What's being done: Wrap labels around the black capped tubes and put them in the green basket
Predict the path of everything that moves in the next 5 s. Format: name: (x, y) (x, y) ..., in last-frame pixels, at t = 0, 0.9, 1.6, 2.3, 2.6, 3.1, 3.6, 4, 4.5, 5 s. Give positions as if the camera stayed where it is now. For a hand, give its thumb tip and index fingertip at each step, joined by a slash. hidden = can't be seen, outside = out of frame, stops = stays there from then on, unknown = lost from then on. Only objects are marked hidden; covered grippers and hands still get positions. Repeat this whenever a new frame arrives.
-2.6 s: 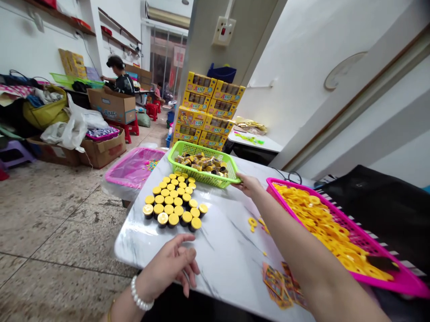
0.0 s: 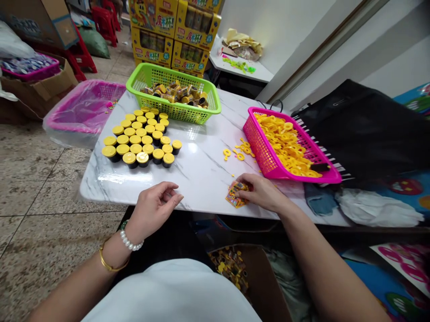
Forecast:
black tube with yellow cap: (169, 160) (169, 160) (169, 160) (169, 160) (169, 160) (169, 160) (179, 168) (169, 182) (168, 187) (163, 182)
yellow printed label sleeve: hidden (226, 175) (199, 182) (165, 194) (161, 194) (150, 189) (149, 188) (149, 191) (151, 191) (156, 182)
small stack of printed labels: (237, 191) (228, 173) (204, 171) stops
left hand: (182, 195)/(179, 191) (180, 196)/(178, 190) (178, 194)/(176, 192) (150, 192)/(151, 193) (146, 196)/(152, 197) (152, 194)/(150, 196) (143, 188)/(143, 194) (144, 188)/(145, 193) (142, 186)/(149, 192) (165, 185)/(163, 178)
right hand: (236, 193)/(236, 188) (229, 171)/(230, 170) (205, 177)/(202, 179) (168, 183)/(171, 198) (169, 184)/(170, 197) (157, 185)/(160, 193) (174, 169)/(179, 159) (166, 180)/(167, 176) (161, 187)/(171, 182) (170, 188)/(170, 174)

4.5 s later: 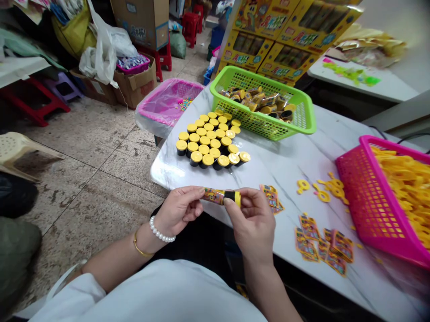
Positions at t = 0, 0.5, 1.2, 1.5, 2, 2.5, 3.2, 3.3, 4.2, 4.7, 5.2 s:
black tube with yellow cap: (230, 199) (228, 191) (256, 177) (261, 170) (262, 177) (262, 177) (259, 173) (259, 175) (264, 179) (258, 181) (297, 140)
yellow printed label sleeve: (214, 196) (221, 190) (252, 174) (259, 166) (262, 174) (263, 174) (257, 170) (257, 172) (263, 175) (258, 179) (294, 138)
left hand: (209, 189)/(208, 195) (237, 199)/(230, 189) (266, 178)/(260, 171) (262, 170)/(255, 161) (273, 167)/(254, 171) (275, 167)/(255, 176) (270, 172)/(258, 170) (265, 177)/(261, 169) (277, 168)/(255, 175) (274, 164)/(253, 181) (274, 169)/(262, 183)
right hand: (226, 196)/(235, 195) (235, 202)/(240, 188) (255, 184)/(264, 173) (265, 179)/(274, 168) (272, 182)/(270, 167) (266, 185)/(272, 180) (260, 183)/(271, 175) (260, 182)/(268, 176) (271, 182)/(271, 175) (264, 183)/(266, 178) (306, 138)/(312, 128)

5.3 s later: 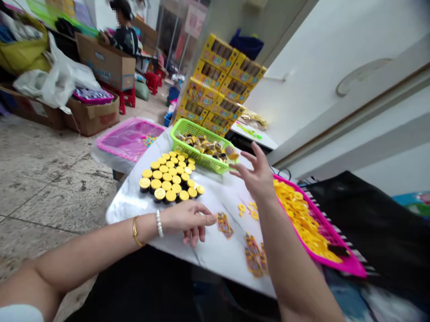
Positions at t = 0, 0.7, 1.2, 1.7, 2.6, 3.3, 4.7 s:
black tube with yellow cap: hidden (183, 198) (183, 198) (183, 198) (189, 221) (191, 237) (195, 250)
yellow printed label sleeve: hidden (224, 225) (195, 239) (190, 249) (166, 229) (175, 235) (191, 248)
left hand: (225, 221)/(215, 224) (211, 221)/(204, 226) (190, 240)/(188, 237) (187, 255)/(189, 252) (163, 227)/(157, 231) (172, 229)/(167, 233) (197, 254)/(195, 241)
right hand: (235, 169)/(244, 153) (229, 220)/(227, 222) (197, 235)/(194, 244) (195, 245)/(191, 262) (191, 222)/(193, 214) (193, 236)/(196, 229) (198, 257)/(201, 244)

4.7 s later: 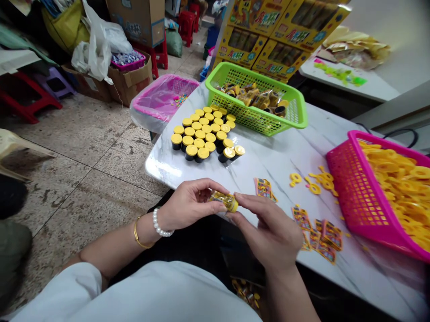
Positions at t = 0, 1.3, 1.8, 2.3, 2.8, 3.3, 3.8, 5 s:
black tube with yellow cap: (226, 202) (272, 127) hidden hidden hidden hidden hidden hidden
yellow printed label sleeve: (221, 199) (269, 125) hidden hidden hidden hidden hidden hidden
yellow printed label sleeve: hidden hidden (263, 186) (235, 186) (219, 190) (214, 186) (200, 185) (186, 178)
left hand: (227, 205)/(227, 194) (228, 164)/(226, 177) (234, 180)/(226, 181) (231, 192)/(226, 192) (210, 187)/(209, 189) (208, 188)/(205, 186) (195, 183)/(194, 185) (184, 177)/(182, 178)
right hand: (228, 210)/(233, 198) (273, 127)/(276, 115) (263, 181)/(262, 185) (241, 190)/(241, 189) (227, 187)/(223, 204) (215, 192)/(213, 198) (200, 189)/(202, 198) (200, 159)/(203, 152)

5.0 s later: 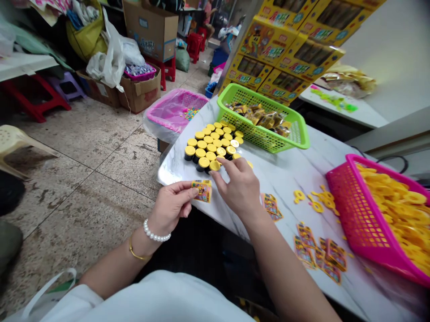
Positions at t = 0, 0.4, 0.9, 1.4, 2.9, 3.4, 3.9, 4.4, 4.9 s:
black tube with yellow cap: (214, 166) (228, 185) (226, 198) (217, 201) (224, 209) (226, 198) (223, 203) (227, 205) hidden
yellow printed label sleeve: (202, 191) (201, 187) (212, 195) (211, 199) (220, 207) (223, 195) (221, 201) (226, 203) hidden
left hand: (201, 189)/(196, 190) (197, 188)/(196, 187) (209, 189)/(204, 194) (223, 199)/(218, 195) (230, 219)/(232, 201) (235, 200)/(222, 195) (236, 196)/(217, 204) (238, 193)/(225, 209) (232, 194)/(224, 194)
right hand: (213, 172)/(215, 166) (228, 186)/(231, 173) (224, 201)/(229, 191) (225, 209)/(226, 190) (225, 213)/(228, 209) (227, 208)/(232, 204) (224, 208)/(227, 198) (230, 212)/(233, 206) (284, 158)/(285, 152)

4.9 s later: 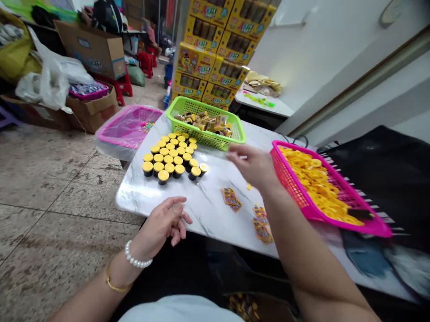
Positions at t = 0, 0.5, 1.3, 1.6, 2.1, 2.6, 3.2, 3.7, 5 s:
black tube with yellow cap: (163, 177) (163, 177) (163, 177) (163, 177) (163, 177) (165, 178) (180, 204) (182, 203) (194, 210)
yellow printed label sleeve: hidden (228, 196) (183, 211) (177, 214) (166, 210) (147, 201) (166, 204) (167, 203) (190, 208)
left hand: (186, 201)/(186, 201) (202, 206)/(198, 210) (173, 213)/(175, 217) (170, 211)/(170, 213) (168, 213)/(168, 214) (145, 201)/(147, 204) (164, 198)/(163, 202) (163, 199)/(164, 203) (198, 217)/(197, 200)
right hand: (226, 156)/(227, 151) (232, 192)/(232, 198) (188, 202)/(188, 216) (184, 207)/(183, 217) (174, 208)/(173, 218) (164, 180)/(170, 180) (183, 195)/(181, 197) (182, 205)/(187, 198) (205, 219)/(200, 209)

